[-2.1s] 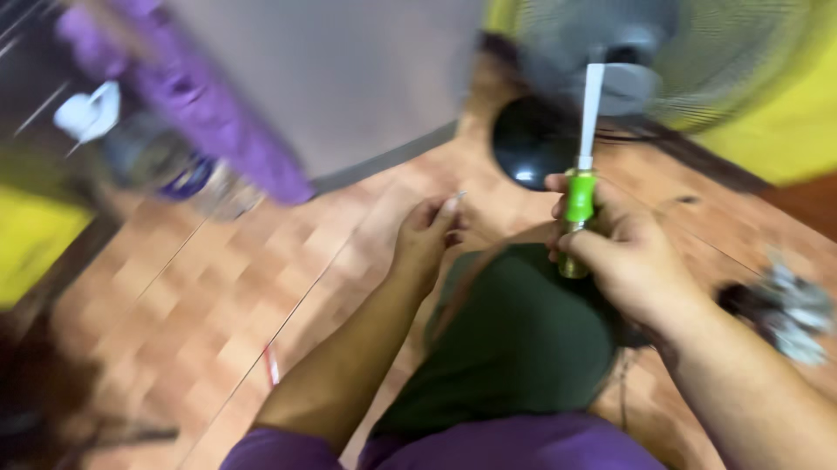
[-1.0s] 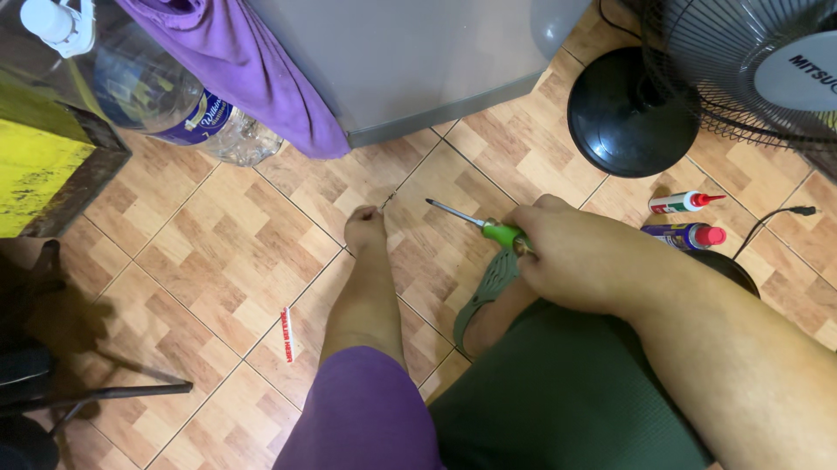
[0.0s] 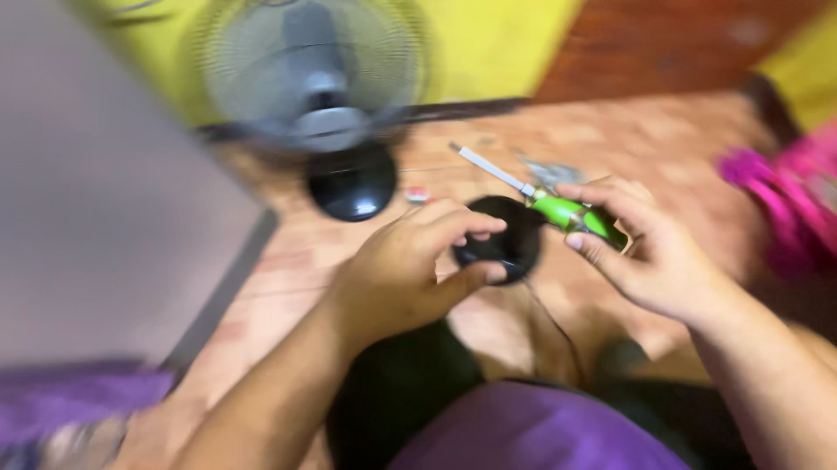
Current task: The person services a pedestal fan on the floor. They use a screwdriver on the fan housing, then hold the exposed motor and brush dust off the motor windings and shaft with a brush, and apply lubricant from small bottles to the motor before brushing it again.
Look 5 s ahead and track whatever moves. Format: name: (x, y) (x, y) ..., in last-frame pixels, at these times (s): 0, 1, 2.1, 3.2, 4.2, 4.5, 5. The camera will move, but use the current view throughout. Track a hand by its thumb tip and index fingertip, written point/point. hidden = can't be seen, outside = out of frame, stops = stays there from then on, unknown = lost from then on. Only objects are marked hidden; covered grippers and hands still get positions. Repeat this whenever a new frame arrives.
green-handled screwdriver: (539, 198) (783, 391) hidden hidden (720, 371) stops
black fan stand with exposed motor: (513, 225) (513, 225) (513, 225) (574, 224) (546, 212) (557, 214) (553, 205)
black power cord with plug: (481, 167) (481, 167) (481, 167) (481, 167) (619, 288) (644, 301) (598, 250)
left hand: (497, 277)/(495, 231) outside (679, 305)/(654, 295) (631, 200)/(612, 196) (590, 174)/(583, 177) (601, 171)/(591, 176) (607, 166)/(583, 168)
right hand: (575, 242)/(560, 192) (705, 371)/(707, 364) (832, 289)/outside (608, 293)/(630, 252) (696, 299)/(680, 288) (712, 303)/(692, 294) (680, 206)/(684, 198)

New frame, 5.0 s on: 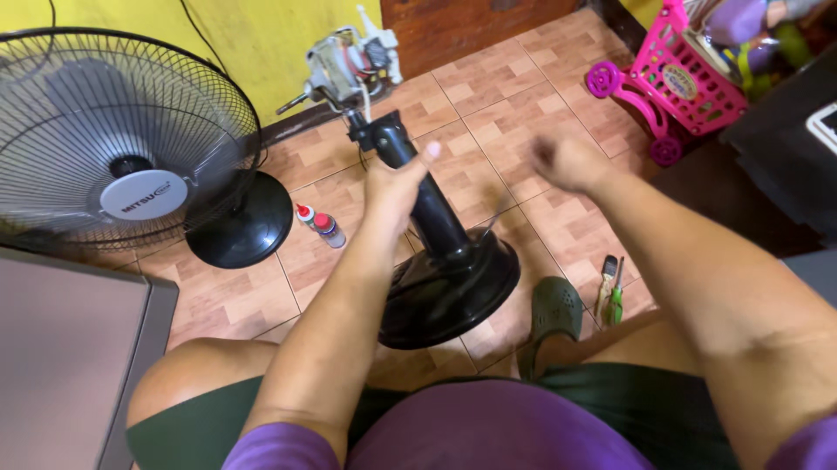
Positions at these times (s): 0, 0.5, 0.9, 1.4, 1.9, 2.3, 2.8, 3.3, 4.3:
black fan stand with exposed motor: (416, 193) (419, 210) (419, 210) (426, 209) stops
wooden-handled paintbrush: (605, 287) (605, 287) (605, 287) (605, 287) (601, 265) (597, 245) (591, 217) (525, 182) (471, 202)
black power cord with plug: (504, 206) (419, 100) stops
left hand: (433, 147)/(417, 153) (441, 196)/(427, 198) (441, 196)/(428, 203) (455, 210)/(406, 204) (734, 256)/(735, 208) (717, 269)/(741, 230) (571, 255)/(569, 246) (411, 223)/(394, 235) (421, 228)/(411, 232)
right hand: (523, 157)/(526, 147) (484, 225)/(506, 221) (458, 265)/(465, 237) (502, 256)/(477, 243) (627, 228)/(624, 220) (585, 282)/(581, 278) (617, 214)/(612, 212) (541, 168)/(554, 168) (462, 207)/(453, 191)

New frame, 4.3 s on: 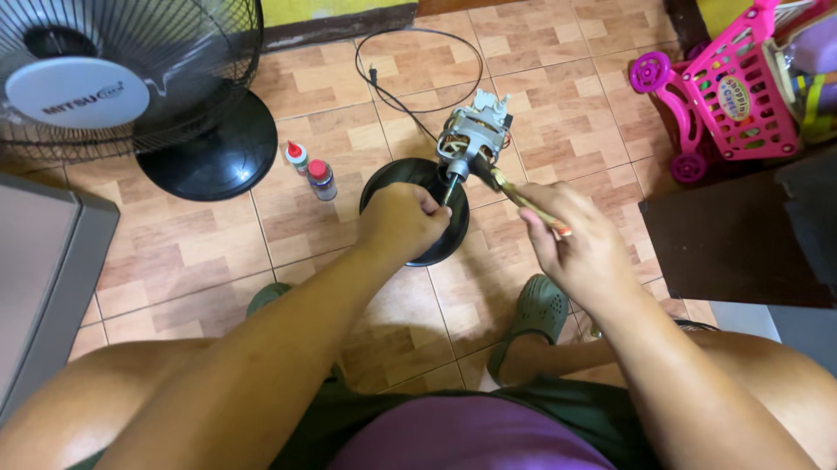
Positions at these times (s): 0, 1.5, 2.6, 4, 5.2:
wooden-handled paintbrush: (518, 197) (542, 183) (543, 171) (530, 177) (522, 182)
right hand: (521, 211)/(517, 188) (539, 188)/(537, 172) (539, 187)/(534, 171) (524, 197)/(519, 175) (513, 203)/(509, 177)

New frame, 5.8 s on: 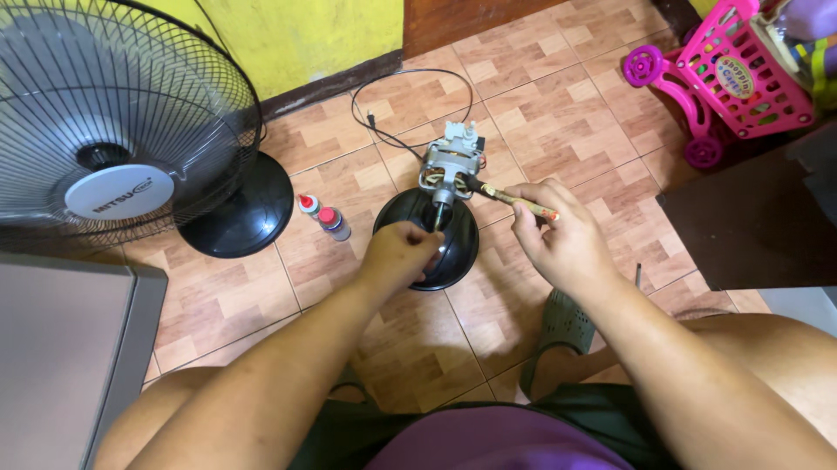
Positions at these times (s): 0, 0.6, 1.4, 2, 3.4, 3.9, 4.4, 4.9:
black fan stand with exposed motor: (441, 198) (442, 199) (444, 201) (441, 200) (411, 242) (403, 240) (424, 232) (441, 225)
wooden-handled paintbrush: (509, 198) (513, 194) (519, 202) (511, 203) (507, 235) (446, 265) (548, 256) (543, 264)
left hand: (442, 236)/(433, 250) (440, 234)/(432, 246) (440, 236)/(433, 249) (441, 236)/(432, 250) (376, 253)/(363, 250) (389, 263)/(370, 251) (452, 291)/(431, 280) (448, 241)/(455, 212)
right hand: (516, 210)/(508, 192) (524, 202)/(518, 189) (514, 206)/(512, 194) (500, 210)/(500, 193) (496, 237)/(499, 225) (435, 263)/(435, 254) (539, 263)/(539, 250) (532, 272)/(536, 258)

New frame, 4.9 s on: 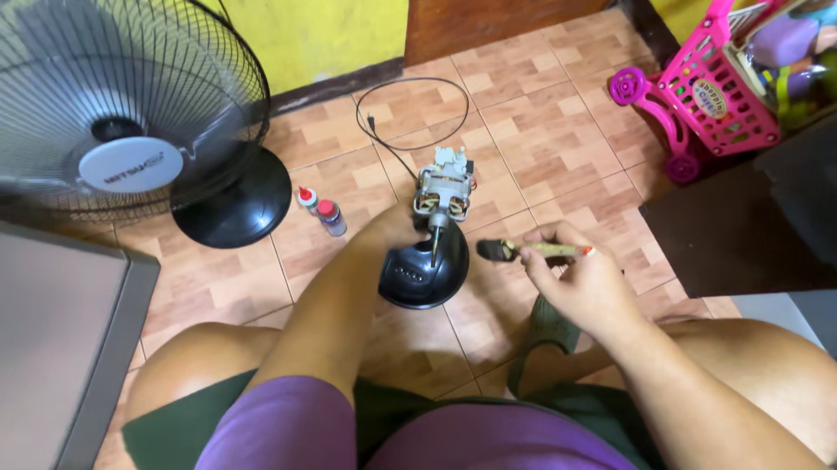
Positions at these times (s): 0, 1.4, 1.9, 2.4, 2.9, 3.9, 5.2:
black fan stand with exposed motor: (437, 219) (482, 219) (481, 217) (473, 221) (472, 221) (490, 211) (417, 183)
wooden-handled paintbrush: (534, 251) (552, 223) (537, 227) (554, 232) (561, 235) (543, 235) (464, 177)
left hand: (442, 236)/(450, 209) (461, 235)/(450, 138) (469, 226)/(475, 144) (423, 215)/(416, 152) (466, 222)/(482, 154) (470, 223)/(478, 173) (393, 177)/(384, 130)
right hand: (523, 257)/(527, 246) (538, 225)/(541, 218) (527, 227)/(533, 217) (539, 235)/(547, 222) (545, 239)/(550, 226) (532, 236)/(540, 220) (455, 176)/(458, 169)

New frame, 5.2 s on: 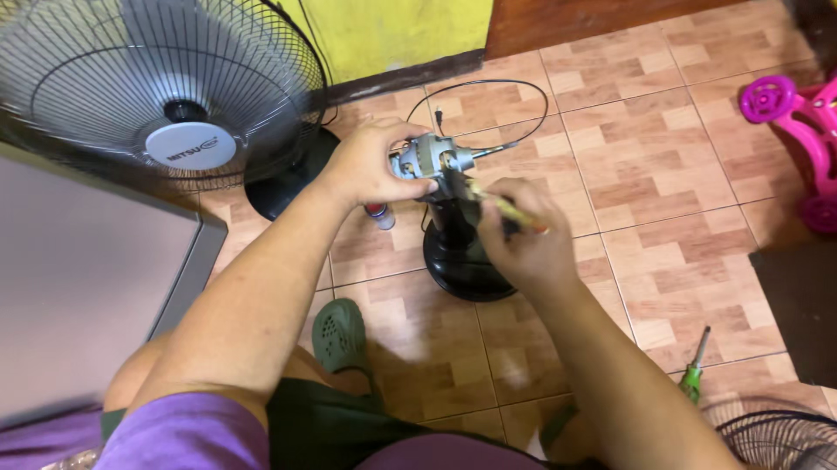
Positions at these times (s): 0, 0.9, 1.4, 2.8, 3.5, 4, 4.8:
black fan stand with exposed motor: (445, 202) (432, 206) (428, 218) (405, 219) stops
wooden-handled paintbrush: (497, 205) (490, 175) (467, 164) (433, 184) (424, 192) (442, 175) (434, 165)
left hand: (426, 189)/(425, 136) (409, 195)/(412, 139) (391, 205)/(393, 145) (376, 203)/(380, 145) (376, 204)/(380, 142) (371, 205)/(377, 145) (376, 210)/(381, 150)
right hand: (486, 202)/(492, 194) (471, 177)/(473, 166) (453, 167)/(457, 163) (425, 190)/(429, 179) (417, 192)/(422, 183) (430, 182)/(434, 171) (420, 174)/(431, 166)

